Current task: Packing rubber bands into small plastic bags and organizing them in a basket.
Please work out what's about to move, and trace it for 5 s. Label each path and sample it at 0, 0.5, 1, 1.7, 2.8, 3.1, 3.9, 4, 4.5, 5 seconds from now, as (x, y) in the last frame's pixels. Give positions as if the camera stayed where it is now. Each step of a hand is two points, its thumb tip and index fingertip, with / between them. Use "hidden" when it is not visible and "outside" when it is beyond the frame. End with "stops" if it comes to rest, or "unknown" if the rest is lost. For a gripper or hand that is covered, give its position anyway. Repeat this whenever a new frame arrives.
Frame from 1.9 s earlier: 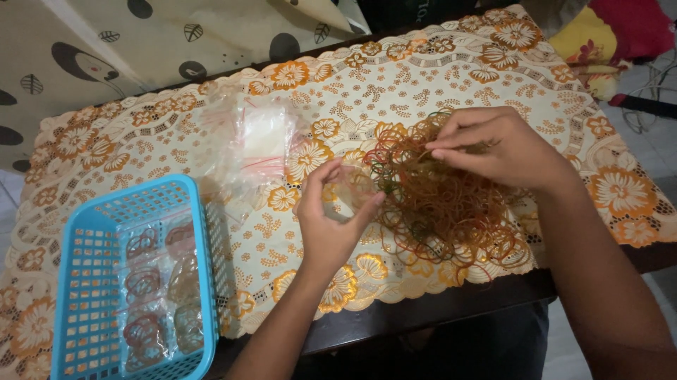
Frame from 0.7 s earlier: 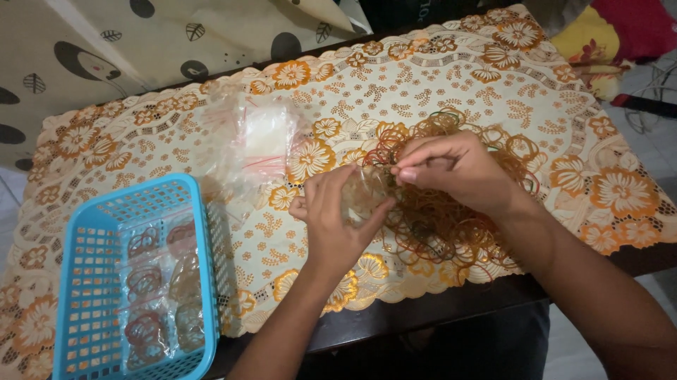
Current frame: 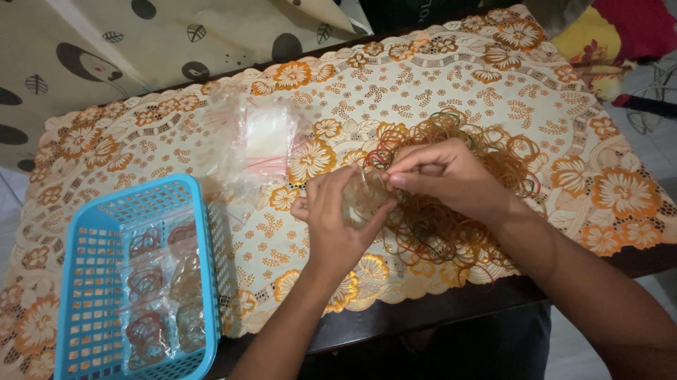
right hand: (391, 181)/(378, 179) (388, 178)/(376, 173) (393, 175)/(384, 168) (394, 178)/(384, 170) (437, 191)/(445, 190) (436, 200)/(449, 199) (449, 181)/(448, 187) (453, 180)/(449, 186) (448, 179)/(471, 185) (456, 169)/(453, 171)

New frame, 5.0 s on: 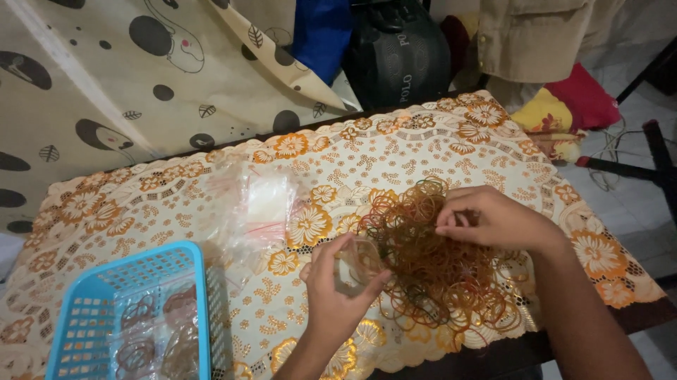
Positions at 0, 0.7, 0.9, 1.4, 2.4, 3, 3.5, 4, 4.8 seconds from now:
small clear zip bag: (362, 261) (363, 261) (362, 262) (365, 264) (375, 267) (374, 265) (375, 268) (369, 269) (367, 273)
yellowish rubber band: (432, 236) (426, 237) (421, 234) (406, 233) (387, 257) (401, 248) (382, 259) hidden hidden
left hand: (389, 277)/(351, 235) (390, 280)/(353, 236) (391, 279)/(353, 235) (394, 280)/(360, 236) (403, 287)/(373, 241) (400, 282)/(371, 238) (403, 287)/(374, 241) (396, 280)/(371, 241) (399, 285)/(374, 243)
right hand: (442, 236)/(439, 238) (439, 234)/(433, 236) (432, 230)/(427, 230) (417, 229)/(413, 224) (394, 257)/(389, 247) (409, 241)/(405, 231) (392, 258)/(388, 253) (388, 288)/(376, 264) (391, 292)/(373, 279)

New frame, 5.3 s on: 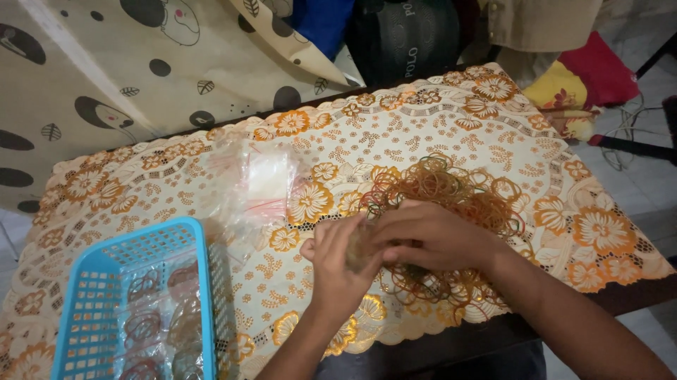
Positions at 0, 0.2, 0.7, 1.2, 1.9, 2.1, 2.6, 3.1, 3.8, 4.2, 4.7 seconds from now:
small clear zip bag: (362, 245) (362, 247) (398, 206) (395, 209) (392, 228) (385, 222) (357, 234) (356, 235) (354, 231) (356, 231) (362, 229)
left hand: (392, 254)/(364, 216) (390, 252)/(367, 214) (370, 234)/(358, 210) (362, 226)/(367, 225) (364, 233)/(370, 229) (368, 231)/(357, 209) (380, 244)/(355, 208) (376, 242)/(356, 208) (377, 241)/(352, 206) (378, 242)/(347, 205) (381, 243)/(352, 202)
right hand: (383, 261)/(366, 250) (379, 256)/(368, 251) (428, 182)/(417, 188) (420, 192)/(411, 192) (416, 213)/(406, 215) (412, 214)/(400, 213) (377, 240)/(369, 233) (372, 243)/(365, 238) (382, 243)/(371, 231) (420, 204)/(412, 196) (436, 211)/(429, 209)

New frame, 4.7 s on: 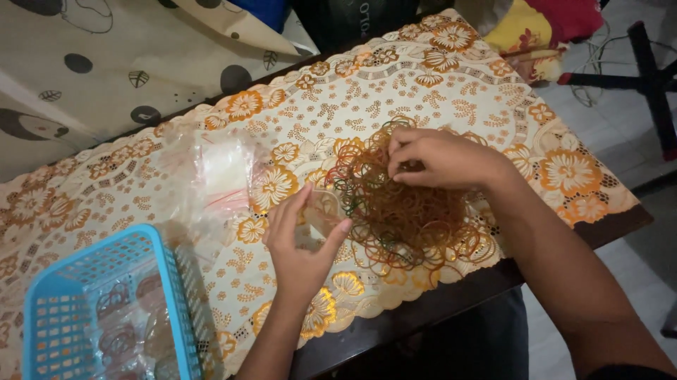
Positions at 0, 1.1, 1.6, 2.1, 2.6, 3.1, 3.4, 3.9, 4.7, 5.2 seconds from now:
small clear zip bag: (324, 211) (338, 220) (334, 217) (321, 214) (323, 213) (333, 217) (342, 218) (343, 219) (337, 219) (329, 235)
yellowish rubber band: (388, 182) (345, 204) (335, 205) hidden hidden hidden hidden hidden hidden hidden
yellowish rubber band: hidden hidden hidden hidden (378, 195) (379, 188) (351, 201) (343, 212) hidden hidden
left hand: (346, 223)/(310, 184) (365, 237)/(330, 190) (361, 234)/(326, 190) (349, 228)/(311, 186) (351, 228)/(313, 186) (362, 235)/(325, 188) (370, 239)/(337, 194) (371, 239)/(336, 193) (364, 233)/(331, 192) (368, 235)/(341, 199)
right hand: (400, 180)/(394, 178) (351, 193)/(343, 189) (344, 198)/(337, 195) (368, 180)/(358, 172) (387, 192)/(377, 195) (382, 172)/(371, 168) (366, 189)/(352, 188) (350, 205)/(341, 202) (351, 207)/(340, 204) (343, 250)/(325, 243)

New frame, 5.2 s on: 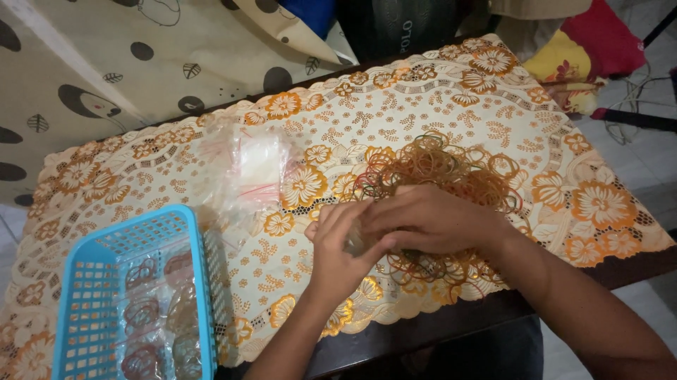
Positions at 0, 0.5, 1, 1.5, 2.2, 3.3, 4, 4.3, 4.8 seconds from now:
small clear zip bag: (359, 234) (362, 222) (359, 217) (359, 217) (360, 218) (354, 214) stops
yellowish rubber band: hidden hidden hidden (409, 193) (417, 192) (368, 202) (363, 200) hidden hidden
left hand: (395, 241)/(371, 202) (389, 237)/(360, 196) (387, 236)/(355, 193) (387, 234)/(356, 193) (385, 234)/(355, 193) (378, 225)/(343, 192) (377, 224)/(344, 191) (373, 222)/(345, 192) (370, 221)/(342, 190)
right hand: (376, 249)/(355, 241) (397, 216)/(376, 207) (427, 230)/(423, 210) (424, 190)/(415, 186) (420, 187)/(407, 180) (383, 200)/(374, 197) (379, 197)/(367, 185) (367, 218)/(350, 204) (376, 209)/(357, 194)

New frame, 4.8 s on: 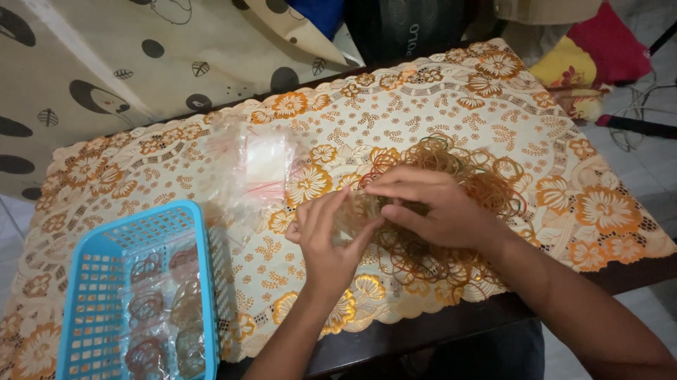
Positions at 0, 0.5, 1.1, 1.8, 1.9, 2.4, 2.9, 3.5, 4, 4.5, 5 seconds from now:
small clear zip bag: (358, 213) (358, 225) (362, 232) (369, 237) (369, 237) (378, 214) (383, 196) (380, 198) (358, 217) (363, 209) (366, 212)
left hand: (375, 220)/(348, 188) (381, 227)/(363, 195) (393, 244)/(369, 200) (394, 240)/(380, 205) (394, 239)/(380, 206) (393, 239)/(372, 196) (371, 217)/(365, 196) (362, 209)/(359, 194) (381, 226)/(359, 193) stops
right hand: (382, 207)/(363, 192) (372, 234)/(345, 222) (369, 247)/(348, 229) (375, 256)/(365, 250) (372, 255)/(367, 254) (398, 204)/(380, 201) (404, 189)/(392, 182) (402, 188)/(396, 183) (373, 220)/(365, 214) (421, 156)/(416, 148) (400, 173)/(407, 173)

